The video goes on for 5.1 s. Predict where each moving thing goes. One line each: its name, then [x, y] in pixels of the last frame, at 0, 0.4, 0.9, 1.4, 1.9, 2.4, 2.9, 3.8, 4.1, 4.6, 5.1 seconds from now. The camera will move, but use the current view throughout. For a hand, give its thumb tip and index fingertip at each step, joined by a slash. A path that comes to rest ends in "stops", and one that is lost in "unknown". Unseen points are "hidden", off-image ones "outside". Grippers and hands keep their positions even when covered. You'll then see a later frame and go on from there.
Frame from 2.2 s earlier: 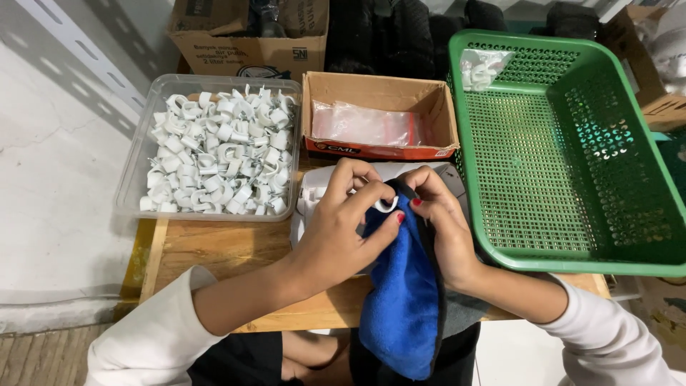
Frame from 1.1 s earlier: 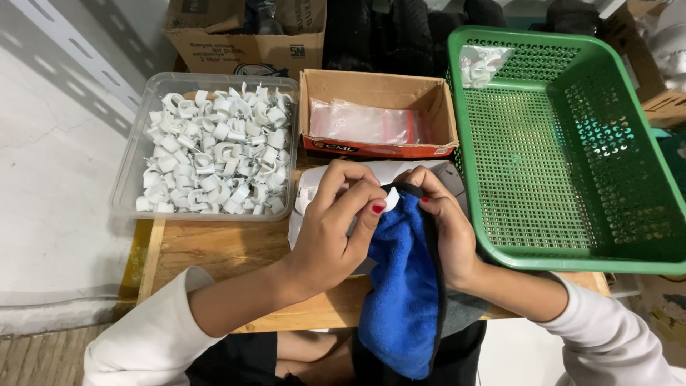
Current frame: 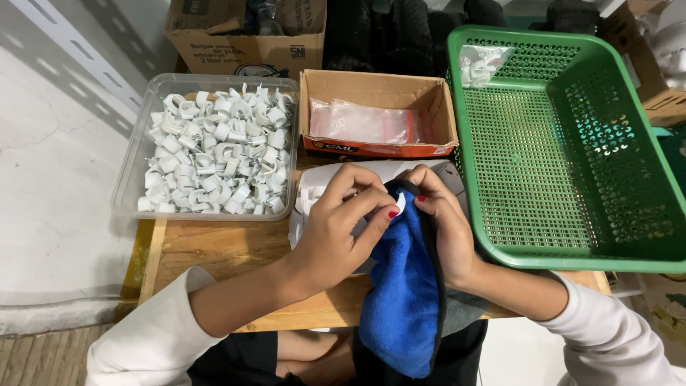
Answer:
white plastic cable clip: [399, 203] [393, 196] [389, 191] [396, 195] [390, 196] [395, 199] [398, 200] [398, 193] [397, 194] [395, 202] [396, 202]
left hand: [393, 203]/[388, 213] [384, 196]/[384, 205] [376, 192]/[378, 199] [384, 198]/[386, 200] [371, 192]/[383, 194] [377, 196]/[388, 201] [383, 199]/[390, 203] [386, 200]/[394, 195] [389, 202]/[392, 198] [387, 205]/[392, 203] [388, 206]/[392, 207]
right hand: [418, 203]/[412, 199] [419, 202]/[413, 198] [419, 200]/[411, 197] [420, 202]/[411, 199] [422, 197]/[407, 194] [406, 199]/[402, 195] [407, 201]/[402, 196] [402, 197]/[411, 190] stops

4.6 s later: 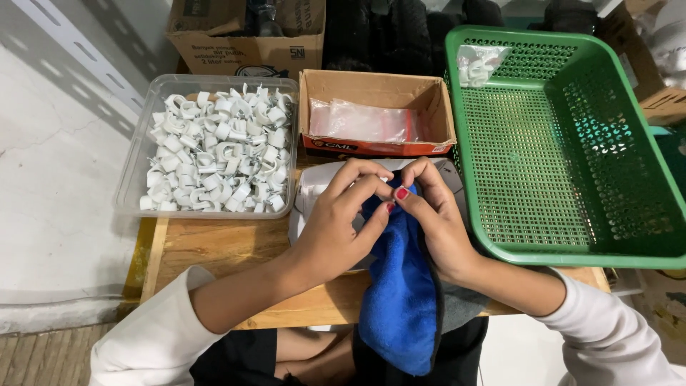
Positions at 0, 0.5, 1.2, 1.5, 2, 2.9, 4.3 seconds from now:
right hand: [402, 189]/[411, 187] [399, 190]/[409, 188] [407, 185]/[410, 190] [407, 185]/[410, 189] [406, 186]/[409, 190] [405, 187]/[407, 191] [421, 178]/[408, 181]

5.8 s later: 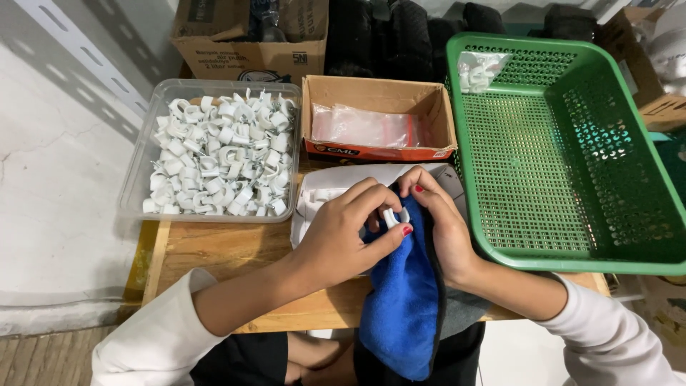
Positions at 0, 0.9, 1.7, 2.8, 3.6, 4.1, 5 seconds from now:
white plastic cable clip: [396, 218] [392, 212] [391, 213] [392, 213] [390, 213] [388, 208] [393, 203]
left hand: [406, 226]/[399, 211] [399, 212]/[399, 204] [400, 213]/[397, 205] [400, 214]/[397, 206] [398, 218]/[389, 206] [390, 202]/[376, 203] [388, 213]/[369, 140]
right hand: [413, 187]/[404, 191] [414, 189]/[404, 195] [410, 191]/[401, 198] [408, 191]/[401, 198] [407, 196]/[399, 201] [451, 199]/[401, 166] [412, 197]/[398, 173]

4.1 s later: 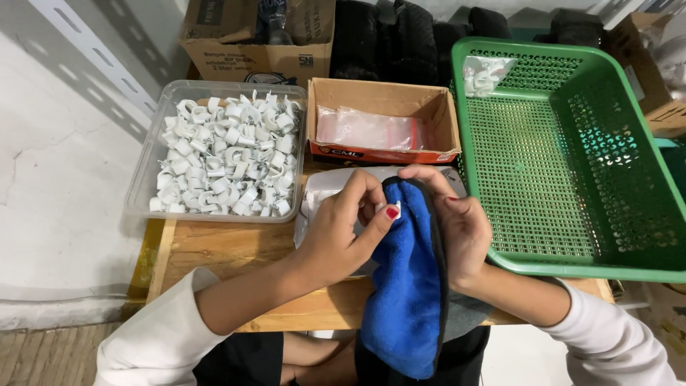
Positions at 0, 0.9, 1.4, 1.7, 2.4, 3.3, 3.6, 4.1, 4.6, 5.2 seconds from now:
left hand: [393, 205]/[379, 205] [391, 215]/[373, 143] [350, 211]/[360, 151] [369, 190]/[384, 200] [360, 205]/[385, 199] [370, 203]/[384, 238] [369, 214]/[379, 246] [372, 202]/[379, 237] [361, 203]/[380, 181] [351, 205]/[363, 231]
right hand: [454, 203]/[405, 169] [415, 200]/[401, 176] stops

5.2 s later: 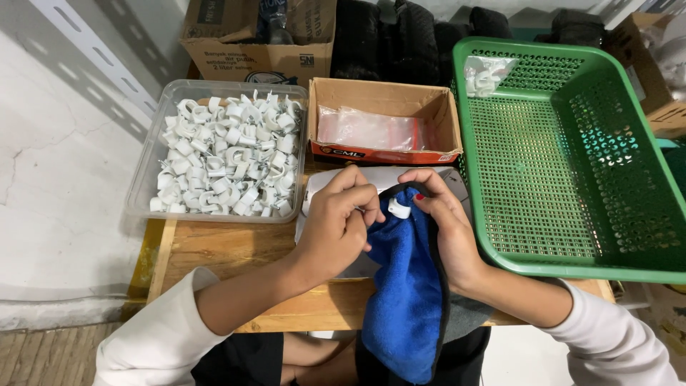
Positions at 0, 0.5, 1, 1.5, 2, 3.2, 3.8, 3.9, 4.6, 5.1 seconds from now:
white plastic cable clip: [399, 209] [398, 208] [399, 209] [405, 208] [397, 199] hidden hidden hidden hidden [388, 197]
left hand: [352, 204]/[365, 231] [370, 206]/[380, 205] [363, 226]/[351, 248] [389, 208]/[391, 195] [394, 198]/[389, 187] [395, 215]/[393, 205] [399, 213]/[397, 209] [401, 216]/[396, 213] [386, 203]/[388, 201] [382, 195]/[384, 194]
right hand: [417, 201]/[402, 180] [417, 201]/[402, 180] [417, 202]/[401, 181] [434, 192]/[407, 176] [441, 202]/[403, 167] [408, 198]/[417, 194] [415, 198]/[424, 196] [417, 195]/[422, 193] [412, 200]/[418, 184] [405, 201]/[412, 187]

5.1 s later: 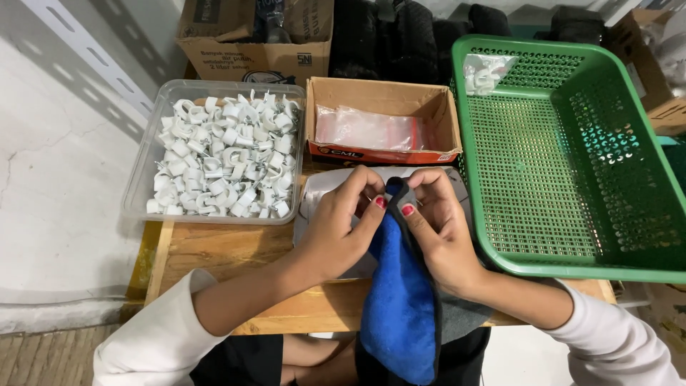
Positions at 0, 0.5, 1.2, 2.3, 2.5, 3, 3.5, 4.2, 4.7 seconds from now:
left hand: [381, 195]/[383, 194] [383, 205]/[385, 194] [387, 199]/[386, 196] [397, 210]/[391, 191] [397, 203]/[392, 197] [384, 195]/[377, 221] [369, 184]/[375, 220] [393, 218]/[383, 232] [392, 219]/[366, 243]
right hand: [404, 201]/[411, 187] [403, 205]/[416, 197] [405, 203]/[413, 190] [412, 204]/[410, 190] [420, 200]/[418, 188] [410, 205]/[405, 183] [397, 222]/[382, 191] [403, 214]/[407, 209] [390, 221]/[396, 211]

